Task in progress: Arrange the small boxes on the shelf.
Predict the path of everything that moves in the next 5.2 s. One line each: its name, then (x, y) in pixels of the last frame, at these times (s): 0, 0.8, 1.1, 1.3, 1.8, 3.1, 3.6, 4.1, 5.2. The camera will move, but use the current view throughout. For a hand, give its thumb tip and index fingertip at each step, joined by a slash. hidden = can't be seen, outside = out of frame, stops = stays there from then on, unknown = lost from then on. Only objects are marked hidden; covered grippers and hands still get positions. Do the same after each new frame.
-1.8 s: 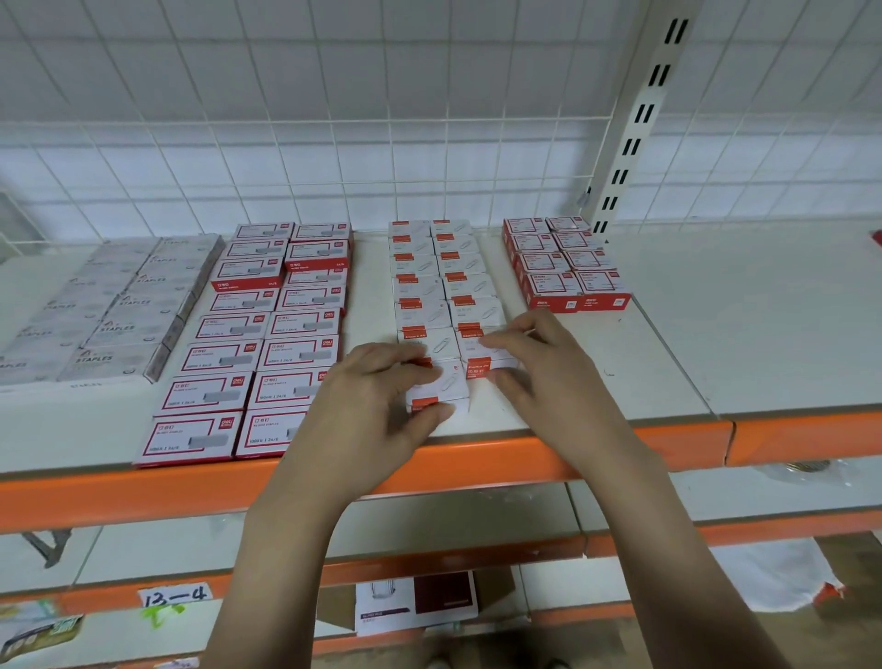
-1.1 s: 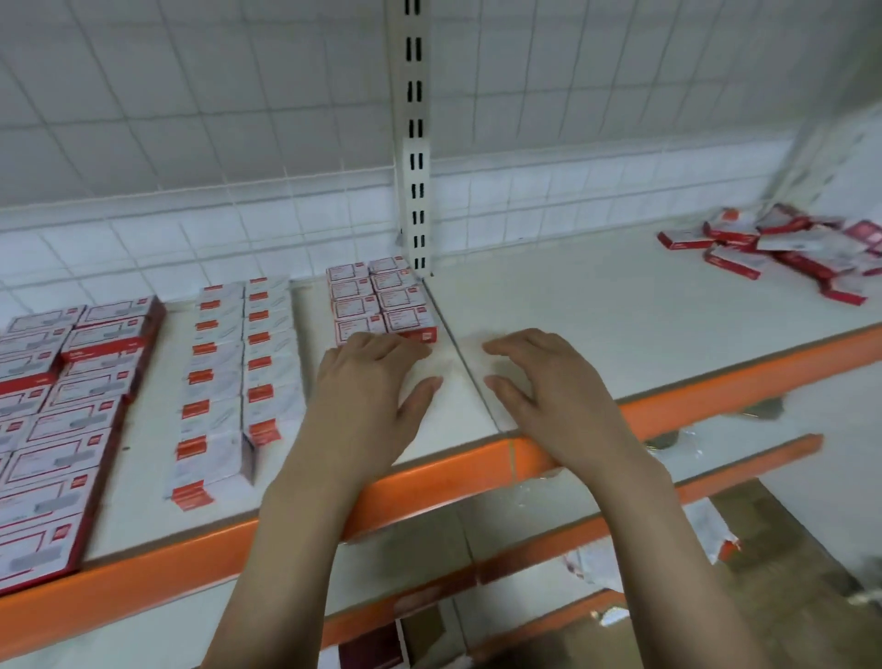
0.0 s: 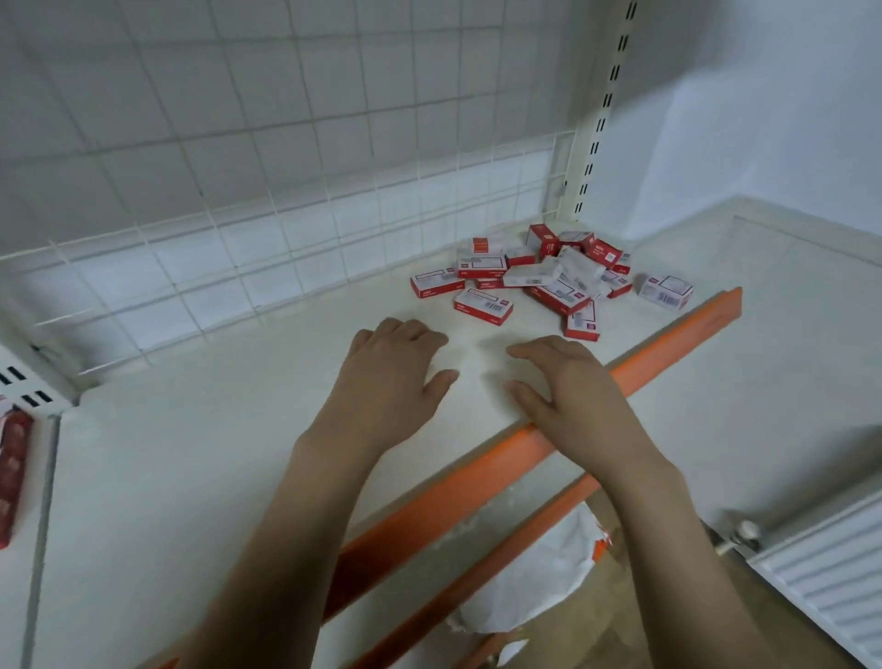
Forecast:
red and white staple box: (482, 305) (484, 305) (472, 310) (468, 320) (466, 346) (9, 605) outside outside outside
white STAPLES box: (529, 276) (529, 276) (523, 272) (515, 277) (514, 274) (215, 493) (57, 539) outside outside
left hand: (456, 362)/(450, 323) (502, 314)/(487, 298) (484, 324)/(471, 295) (481, 329)/(467, 299) (486, 360)/(457, 317) (24, 637)/(12, 565) outside outside outside
right hand: (511, 381)/(505, 347) (564, 313)/(555, 283) (519, 268)/(522, 239) (507, 284)/(536, 261) (508, 289)/(515, 249) (172, 544)/(171, 480) (29, 585)/outside outside outside

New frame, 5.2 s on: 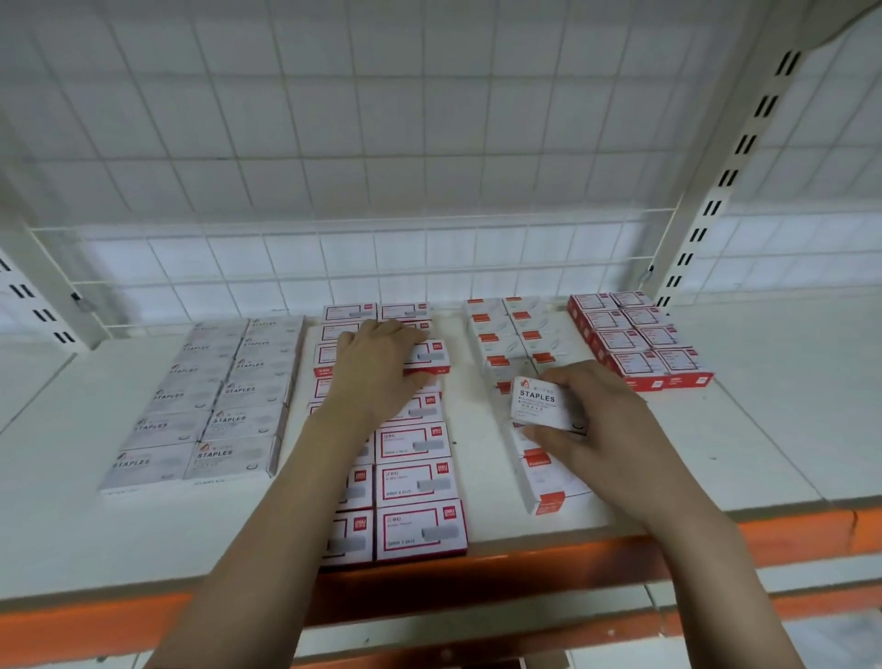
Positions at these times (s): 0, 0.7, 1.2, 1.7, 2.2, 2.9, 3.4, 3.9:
red and white staple box: (425, 355) (416, 353) (415, 350) (404, 355) (404, 355) (404, 355) (404, 355) hidden
white STAPLES box: (546, 403) (544, 389) (525, 393) (328, 430) (174, 527) (171, 515) (191, 523) hidden
left hand: (435, 365)/(427, 322) (410, 355)/(416, 335) (405, 357)/(415, 332) (200, 442)/(217, 407) (114, 520)/(149, 476) (152, 515)/(162, 479) (399, 469)/(418, 424) outside
right hand: (528, 428)/(530, 379) (523, 413)/(521, 359) (506, 416)/(502, 363) (325, 450)/(329, 387) (189, 543)/(201, 465) (218, 521)/(208, 478) (471, 513)/(474, 461) outside

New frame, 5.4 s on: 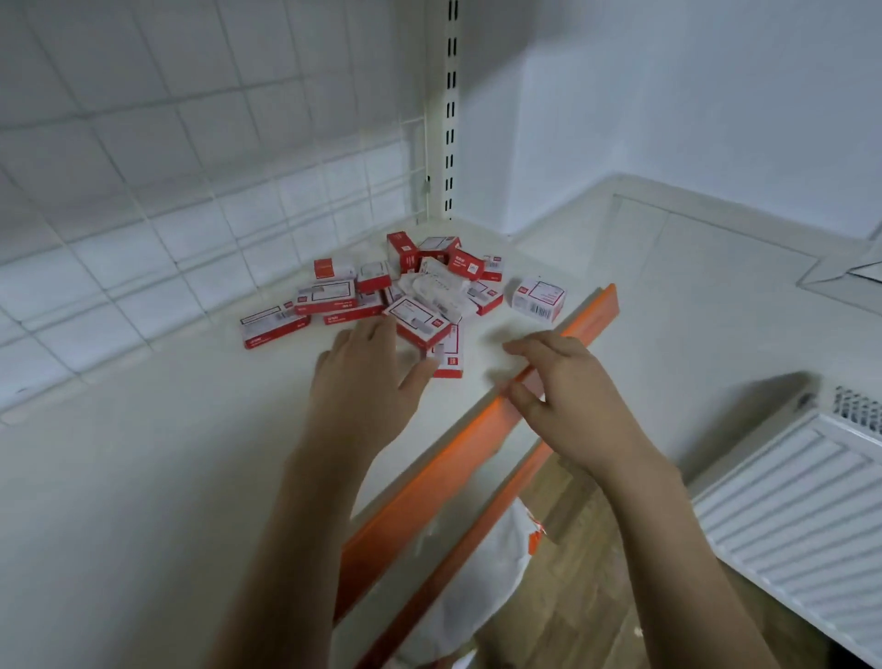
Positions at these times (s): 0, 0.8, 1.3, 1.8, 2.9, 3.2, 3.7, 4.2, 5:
red and white staple box: (418, 320) (430, 325) (433, 354) (351, 430) hidden hidden hidden hidden hidden
red and white paper clip box: (539, 298) (536, 296) (524, 294) (451, 353) outside outside outside hidden hidden
left hand: (435, 351)/(399, 316) (461, 323)/(405, 283) (474, 352)/(397, 297) (432, 441)/(332, 401) unknown
right hand: (503, 384)/(505, 349) (530, 303)/(526, 267) (526, 301)/(532, 280) (441, 377)/(439, 325) outside outside unknown

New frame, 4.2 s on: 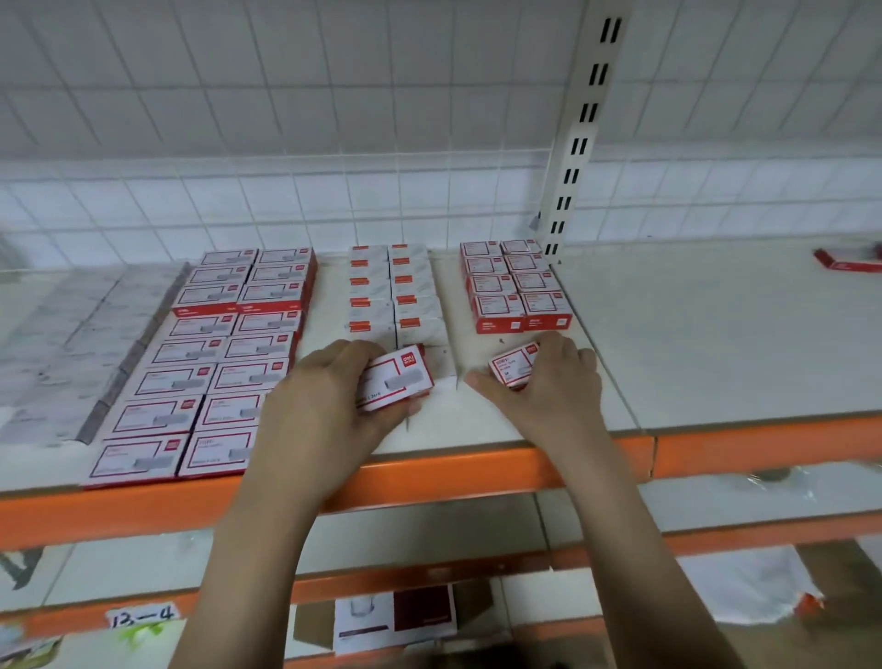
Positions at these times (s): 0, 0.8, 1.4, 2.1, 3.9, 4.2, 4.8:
red and white staple box: (394, 377) (399, 364) (397, 361) (314, 372) hidden (167, 316) (239, 334)
red and white paper clip box: (515, 364) (505, 358) (501, 335) hidden (505, 338) stops
left hand: (419, 401)/(388, 358) (419, 387)/(393, 340) (399, 393)/(382, 337) (336, 398)/(306, 345) unknown
right hand: (469, 372)/(532, 337) (514, 369)/(505, 351) (512, 349)/(501, 331) (435, 332)/(436, 309) (303, 365)/(313, 337) (346, 359)/(355, 328) (691, 430)/(690, 393)

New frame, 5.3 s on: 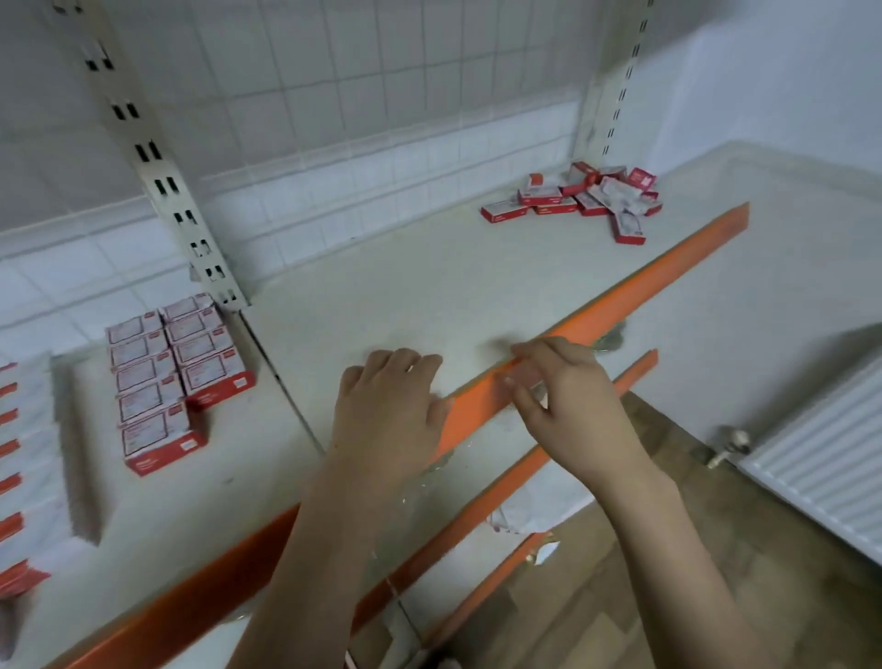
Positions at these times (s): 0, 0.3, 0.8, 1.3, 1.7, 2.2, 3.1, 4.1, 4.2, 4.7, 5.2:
red and white staple box: (504, 210) (504, 210) (504, 210) (513, 209) (507, 211) (525, 198) (447, 252) (302, 359) (305, 368) (258, 450) outside
red and white staple box: (540, 194) (540, 194) (540, 194) (540, 194) (540, 194) (535, 195) (521, 233) (406, 317) (405, 324) (370, 370) (172, 445)
left hand: (452, 381)/(442, 340) (477, 294)/(471, 256) (518, 242)/(498, 205) (525, 209)/(507, 207) (516, 214)/(497, 210) (528, 216)/(519, 184) (450, 268)/(456, 236) (319, 381)/(286, 336) (324, 389)/(290, 345) (283, 463)/(231, 421) outside
right hand: (511, 382)/(512, 350) (533, 307)/(533, 276) (569, 261)/(570, 234) (611, 244)/(606, 224) (584, 208)/(575, 187) (537, 203)/(537, 189) (508, 253)/(504, 226) (401, 355)/(383, 280) (391, 369)/(385, 288) (341, 418)/(348, 306) (204, 493)/(171, 405)

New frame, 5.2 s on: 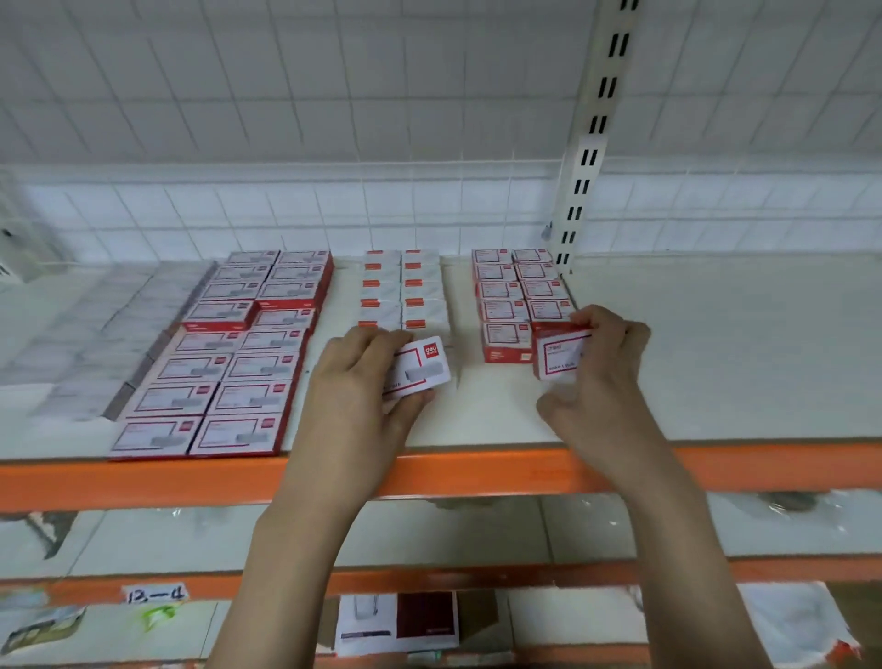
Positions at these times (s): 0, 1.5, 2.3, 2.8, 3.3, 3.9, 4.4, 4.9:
red and white staple box: (415, 367) (157, 339) (163, 344) (177, 344) (180, 331) (175, 333) hidden hidden
red and white staple box: (562, 350) (257, 319) (249, 310) (246, 309) (223, 306) (250, 310) hidden hidden
left hand: (424, 390)/(409, 335) (191, 370)/(188, 320) (178, 371)/(198, 347) (191, 372)/(206, 349) (195, 354)/(214, 337) (416, 351)/(436, 328) (805, 490)/(801, 446) outside
right hand: (550, 398)/(564, 321) (255, 338)/(266, 310) (283, 319)/(283, 300) (278, 315)/(281, 297) (262, 329)/(285, 320) (473, 369)/(481, 339) outside outside

